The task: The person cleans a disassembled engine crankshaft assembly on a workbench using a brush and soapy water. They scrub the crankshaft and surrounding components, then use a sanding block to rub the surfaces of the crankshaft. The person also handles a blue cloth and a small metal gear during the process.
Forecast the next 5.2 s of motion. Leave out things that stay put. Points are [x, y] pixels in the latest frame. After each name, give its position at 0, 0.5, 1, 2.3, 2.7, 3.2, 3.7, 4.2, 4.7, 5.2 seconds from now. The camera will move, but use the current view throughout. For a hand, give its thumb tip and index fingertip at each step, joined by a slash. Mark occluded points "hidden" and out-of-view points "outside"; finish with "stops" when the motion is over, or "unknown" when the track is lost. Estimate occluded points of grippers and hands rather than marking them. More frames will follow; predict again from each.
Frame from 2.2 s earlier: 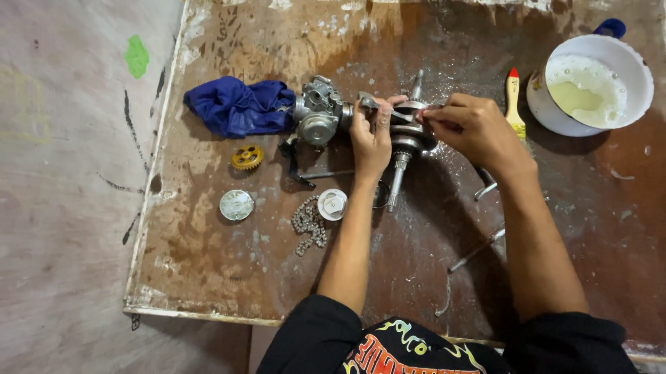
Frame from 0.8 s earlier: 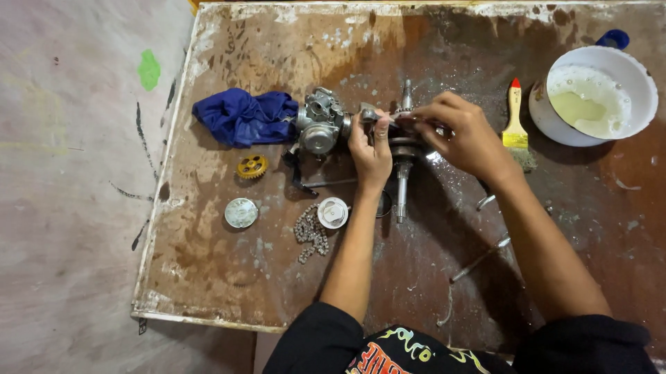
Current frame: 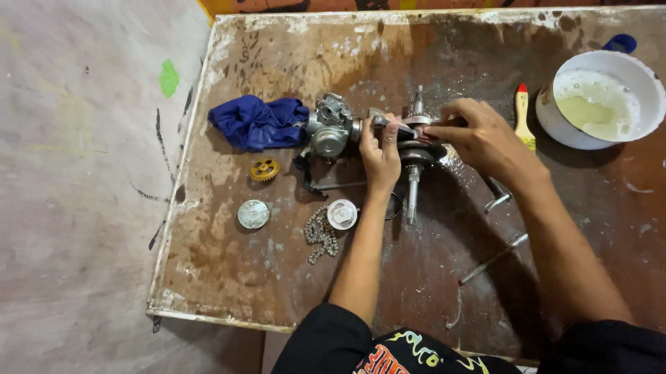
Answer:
small folded piece of sandpaper: [431, 129] [434, 121] [436, 130] [428, 128] [430, 133] [443, 135] [448, 140] [423, 119] [521, 100] [588, 101]
left hand: [392, 123]/[393, 120] [389, 122]/[387, 117] [392, 123]/[390, 119] [400, 122]/[399, 120] [396, 122]/[397, 119] [395, 123]/[394, 118] [395, 125]/[394, 119] [401, 119]/[398, 115] [402, 115]/[394, 111] [408, 116]/[398, 113]
right hand: [439, 140]/[421, 134] [445, 126]/[432, 120] [448, 129]/[432, 121] [439, 131]/[427, 125] [439, 141]/[426, 133] [439, 140]/[436, 128] [445, 143]/[444, 136] [425, 134]/[416, 119] [522, 123]/[515, 100] [592, 119]/[594, 103]

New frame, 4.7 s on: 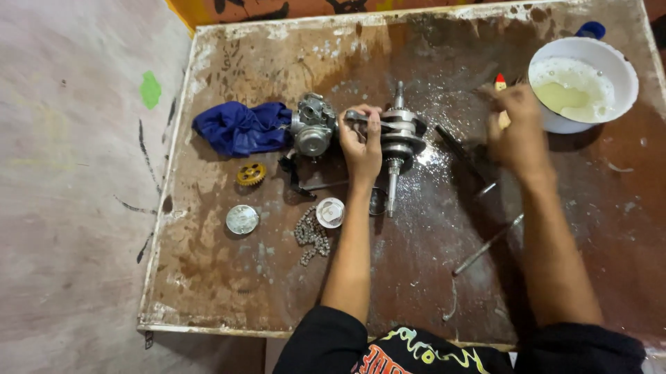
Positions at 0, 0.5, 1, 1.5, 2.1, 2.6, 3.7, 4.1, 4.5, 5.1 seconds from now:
small folded piece of sandpaper: [487, 93] [555, 89] [558, 82] [559, 82] [575, 80] hidden [399, 116] [404, 116] [396, 124] [394, 132]
long steel bolt: [492, 242] [492, 242] [492, 242] [492, 242] [492, 242] [492, 242] [492, 242] [492, 242] [509, 257] [529, 303]
left hand: [374, 117]/[367, 113] [380, 118]/[371, 115] [379, 118]/[371, 115] [379, 118]/[369, 116] [379, 120]/[370, 118] [377, 121]/[368, 120] [372, 119]/[373, 115] [372, 116]/[374, 116] [382, 122]/[389, 111] [376, 120]/[389, 115]
right hand: [491, 116]/[482, 93] [560, 107]/[560, 91] [577, 87]/[573, 84] [564, 99]/[556, 91] [574, 82]/[570, 80] [577, 64]/[577, 101] [405, 144]/[391, 139] [418, 130]/[402, 121] [421, 139]/[399, 119] [414, 153]/[388, 137]

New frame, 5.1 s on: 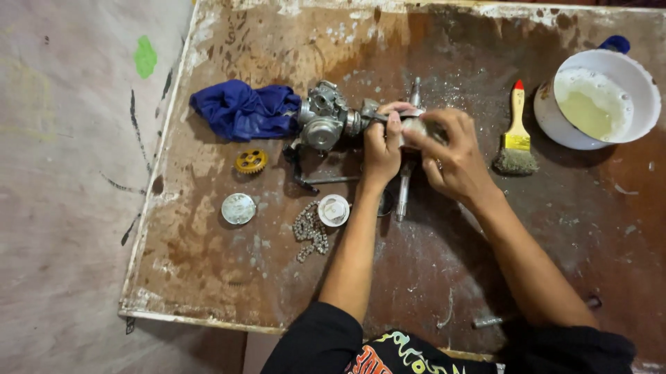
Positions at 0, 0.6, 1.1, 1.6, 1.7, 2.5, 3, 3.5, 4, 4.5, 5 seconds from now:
small folded piece of sandpaper: [413, 128] [511, 344] [491, 221] [410, 112] [414, 114] [421, 104] [414, 122] [417, 128] [425, 115] [412, 116] [416, 123]
left hand: [396, 112]/[409, 108] [394, 114]/[407, 109] [398, 117]/[412, 114] [393, 112]/[406, 102] [391, 111]/[403, 94] [394, 111]/[405, 102] [394, 111]/[397, 114] stops
right hand: [432, 153]/[406, 132] [506, 359]/[524, 338] [501, 240]/[498, 224] [424, 130]/[413, 112] [415, 149]/[403, 133] [419, 118]/[433, 97] [413, 123]/[434, 136] [412, 131]/[429, 141] [426, 109]/[439, 125] [410, 117]/[432, 126] [414, 128]/[430, 123]

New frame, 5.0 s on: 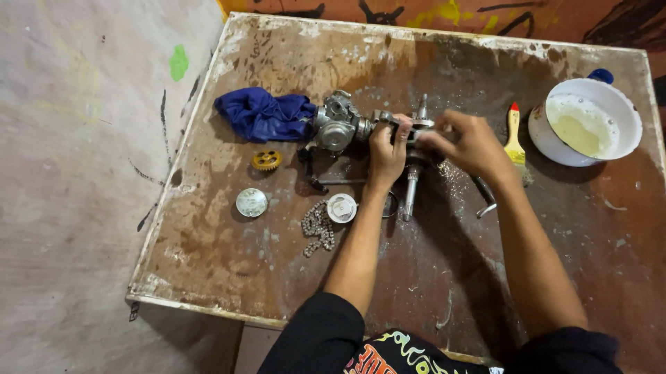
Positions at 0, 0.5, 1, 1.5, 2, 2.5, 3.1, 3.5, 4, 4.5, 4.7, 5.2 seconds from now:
steel crankshaft with connecting rod: [416, 149] [416, 143] [425, 136] [422, 139] [416, 138] [414, 143] [419, 145] stops
small folded piece of sandpaper: [425, 133] [432, 134] [454, 116] [433, 141] [431, 127] [435, 127] [442, 127] [442, 132] [444, 134] [435, 132] [452, 129] [436, 134]
left hand: [405, 123]/[406, 124] [411, 113]/[409, 111] [416, 105]/[417, 111] [425, 108]/[420, 112] [415, 94]/[408, 103] [416, 100]/[412, 106] [419, 98]/[405, 110] [416, 97]/[400, 110] [419, 104]/[405, 118] [416, 100]/[397, 112] stops
right hand: [422, 137]/[437, 134] [430, 145]/[440, 124] [465, 113]/[456, 117] [442, 126]/[448, 117] [427, 151]/[421, 131] [435, 149]/[428, 127] [439, 148]/[431, 126] [438, 148]/[432, 135] [441, 145]/[434, 136] [428, 147]/[422, 134] [447, 140]/[439, 128] [432, 148]/[425, 136]

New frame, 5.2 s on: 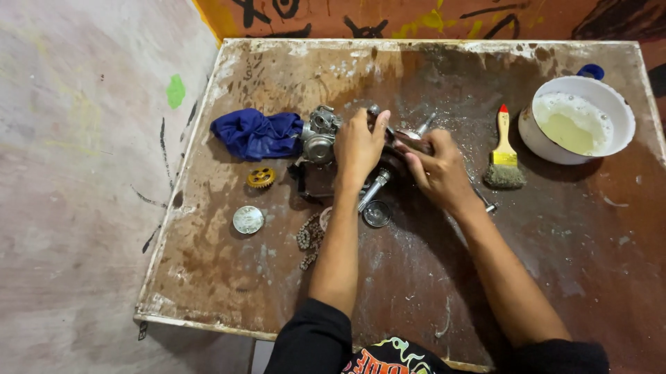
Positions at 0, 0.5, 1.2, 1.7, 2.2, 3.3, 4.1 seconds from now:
small folded piece of sandpaper: [412, 143] [409, 145] [411, 157] [413, 150] [415, 150] [413, 147] [465, 122]
left hand: [388, 112]/[373, 123] [388, 108]/[373, 120] [389, 105]/[373, 113] [396, 110]/[380, 119] [385, 122]/[367, 105] [401, 121]/[389, 108] [431, 164]/[437, 156]
right hand: [409, 157]/[401, 146] [405, 160]/[401, 149] [406, 170]/[398, 154] [406, 166]/[402, 149] [411, 167]/[405, 149] [408, 163]/[403, 148] [471, 129]/[471, 140]

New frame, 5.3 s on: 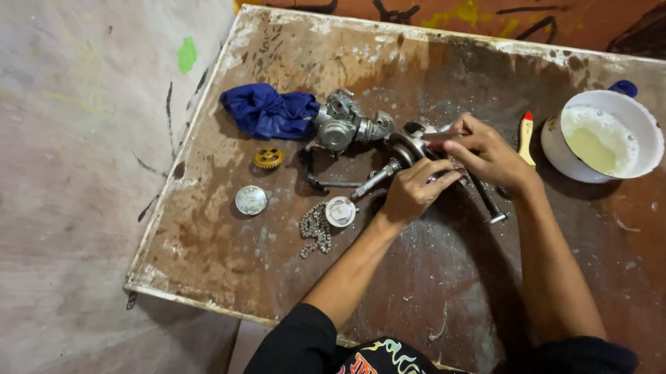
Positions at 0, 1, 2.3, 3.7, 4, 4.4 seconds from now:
steel crankshaft with connecting rod: [410, 151] [408, 153] [417, 161] [431, 154] [430, 161] [423, 156]
small folded piece of sandpaper: [441, 136] [434, 136] [446, 154] [464, 133] [453, 137] [441, 146]
left hand: [451, 178]/[457, 173] [436, 176]/[452, 170] [437, 185]/[446, 183] [439, 166]/[433, 157] [445, 126]/[440, 121] [433, 110]/[437, 110]
right hand: [447, 148]/[436, 142] [436, 151]/[428, 147] [444, 164]/[433, 169] [484, 127]/[461, 133] [468, 136]/[450, 136] [435, 162]/[425, 151]

